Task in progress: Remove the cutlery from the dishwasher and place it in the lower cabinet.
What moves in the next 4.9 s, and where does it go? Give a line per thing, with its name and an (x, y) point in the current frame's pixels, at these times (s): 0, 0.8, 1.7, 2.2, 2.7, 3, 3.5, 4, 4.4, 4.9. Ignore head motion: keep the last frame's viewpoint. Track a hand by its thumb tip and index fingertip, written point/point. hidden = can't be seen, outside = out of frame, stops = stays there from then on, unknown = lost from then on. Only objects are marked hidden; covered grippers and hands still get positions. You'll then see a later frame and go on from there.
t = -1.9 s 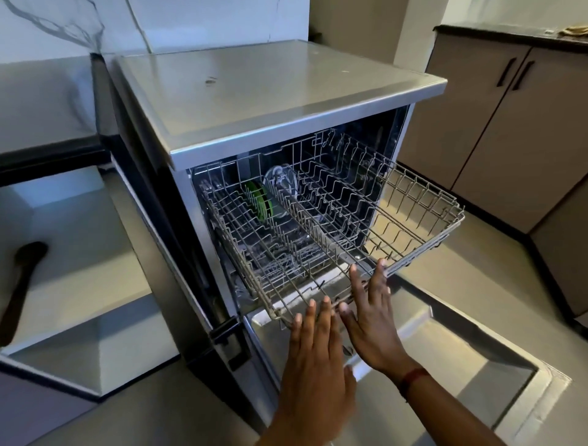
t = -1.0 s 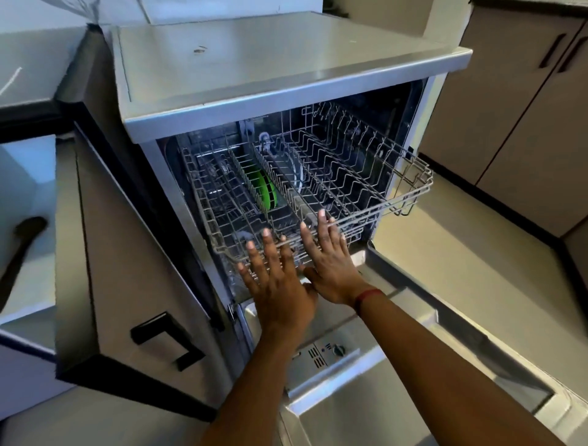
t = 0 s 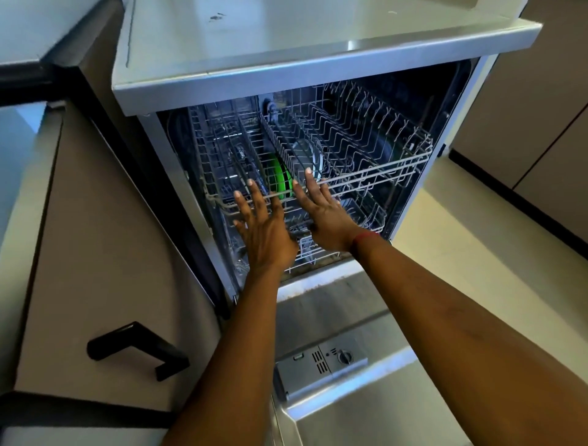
upper wire dishwasher rack: (303, 152) (312, 163) stops
lower wire dishwasher rack with plates: (303, 221) (303, 221) (302, 246) (302, 277) (303, 305) (311, 336) (328, 392) (351, 440) outside outside
left hand: (286, 236)/(276, 187) (305, 288)/(282, 261) (289, 296)/(272, 272) (294, 329)/(278, 297) (306, 363)/(289, 315) (312, 390)/(295, 338) outside/(317, 393) outside outside outside
right hand: (313, 229)/(295, 184) (339, 292)/(324, 256) (331, 270)/(316, 241) (341, 293)/(325, 263) (356, 306)/(337, 276) (370, 322)/(349, 290) (399, 368)/(372, 330) outside/(405, 411) outside/(423, 445) outside

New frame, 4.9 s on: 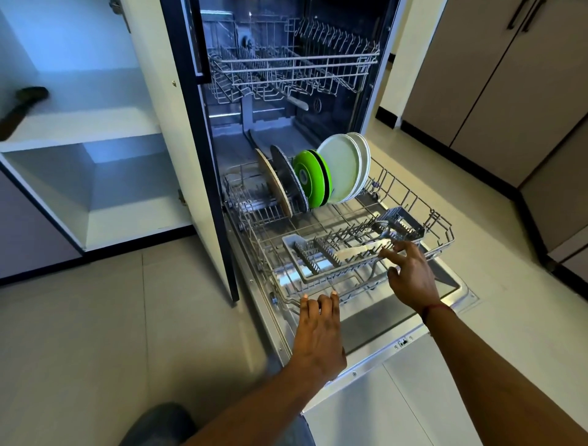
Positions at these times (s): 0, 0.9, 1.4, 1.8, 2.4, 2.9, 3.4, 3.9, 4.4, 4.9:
pair of steel table knives: (362, 249) (361, 217) (353, 218) (348, 215) (324, 212) (317, 210) (311, 206) (299, 227) (158, 331) outside
left hand: (340, 344)/(333, 291) (339, 246)/(337, 248) (344, 251)/(338, 252) (335, 241)/(335, 249) (318, 240)/(320, 248) (315, 236)/(316, 244) (304, 237)/(308, 244) (283, 257)/(286, 260) (212, 319)/(217, 321) (98, 327)/(108, 325)
right hand: (394, 271)/(381, 255) (384, 236)/(380, 243) (368, 244)/(368, 243) (361, 244)/(360, 244) (342, 247)/(343, 247) (341, 242)/(337, 243) (343, 227)/(330, 222) (338, 212)/(334, 212) (266, 258)/(264, 254) (166, 256)/(169, 255)

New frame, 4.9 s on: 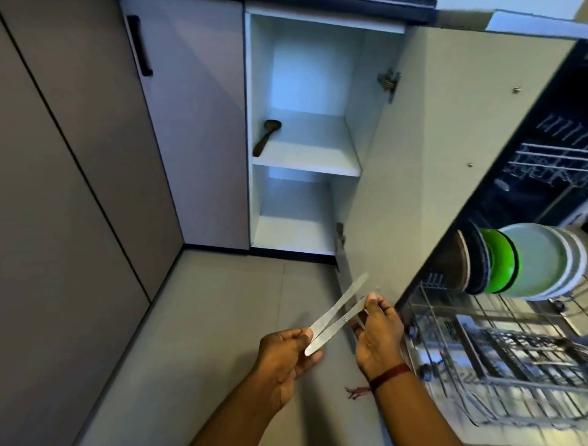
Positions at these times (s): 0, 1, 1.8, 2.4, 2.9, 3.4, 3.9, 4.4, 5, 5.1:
pair of steel table knives: (337, 315) (289, 223) (309, 178) (315, 164) (303, 156) (307, 159) (314, 167) (314, 169) (327, 164) (327, 164)
left hand: (310, 334)/(314, 336) (269, 232)/(271, 238) (307, 185)/(311, 186) (302, 160)/(305, 162) (286, 134)/(287, 136) (285, 158)/(289, 148) (295, 152)/(299, 156) (298, 153)/(294, 155) (305, 182)/(303, 169) (305, 190)/(302, 175)
right hand: (367, 294)/(365, 292) (301, 188)/(302, 192) (313, 152)/(314, 153) (316, 158)/(312, 151) (308, 153)/(308, 153) (314, 154)/(315, 153) (324, 162)/(323, 159) (331, 168)/(324, 162) (320, 183)/(322, 176) (320, 192)/(323, 184)

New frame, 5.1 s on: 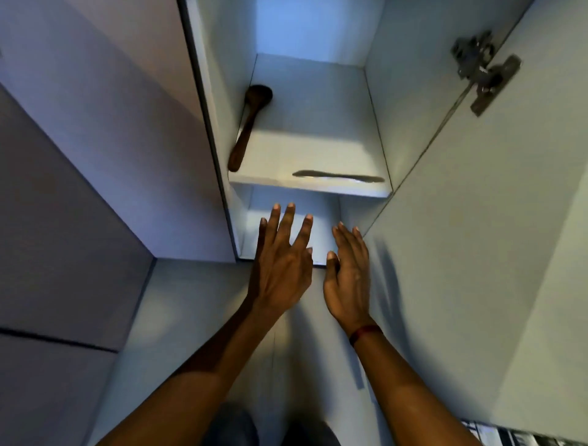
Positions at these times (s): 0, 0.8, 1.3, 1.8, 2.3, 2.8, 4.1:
left hand: (311, 247)/(305, 218) outside outside outside outside outside outside
right hand: (333, 252)/(337, 230) outside outside outside outside outside outside

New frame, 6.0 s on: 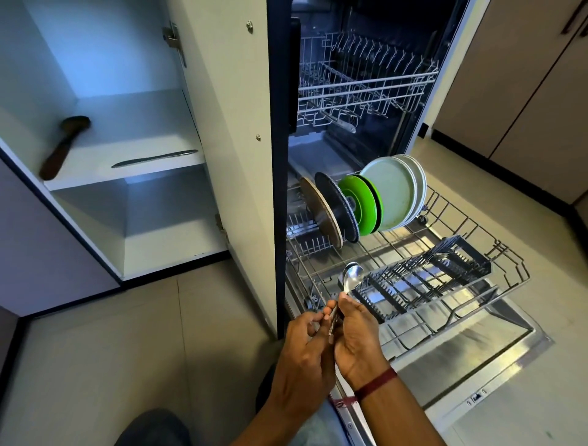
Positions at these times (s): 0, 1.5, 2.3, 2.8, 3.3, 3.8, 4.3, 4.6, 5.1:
pair of steel spoons: (343, 294) (154, 214) (114, 170) (103, 154) (100, 149) (94, 149) (86, 143) stops
left hand: (333, 331)/(339, 321) (133, 206)/(141, 204) (94, 152)/(101, 156) (81, 141)/(92, 137) (51, 120)/(83, 138) (48, 120)/(78, 134) (42, 116)/(58, 124) (45, 130)/(54, 128) (95, 213)/(92, 197)
right hand: (339, 294)/(334, 295) (134, 209)/(130, 210) (94, 157)/(86, 154) (98, 152)/(91, 148) (85, 148)/(91, 149) (84, 146)/(87, 149) (86, 143)/(84, 150) (76, 144)/(82, 146) (105, 217)/(118, 207)

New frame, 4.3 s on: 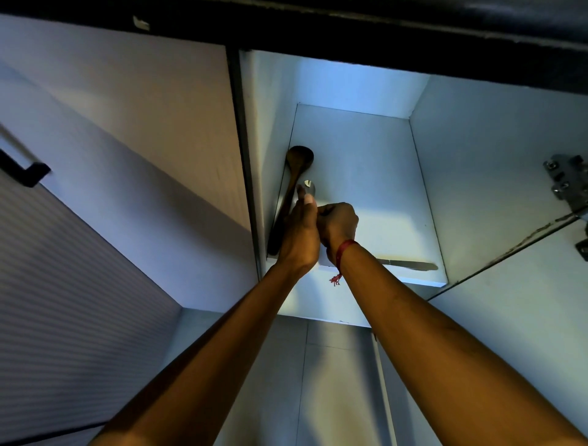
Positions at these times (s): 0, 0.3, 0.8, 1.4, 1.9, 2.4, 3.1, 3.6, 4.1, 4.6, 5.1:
left hand: (304, 197)/(305, 192) (311, 237)/(309, 215) (354, 425)/(345, 372) outside outside outside outside outside outside outside outside
right hand: (317, 211)/(311, 219) (319, 232)/(319, 227) (345, 396)/(351, 363) outside outside outside outside outside outside outside outside

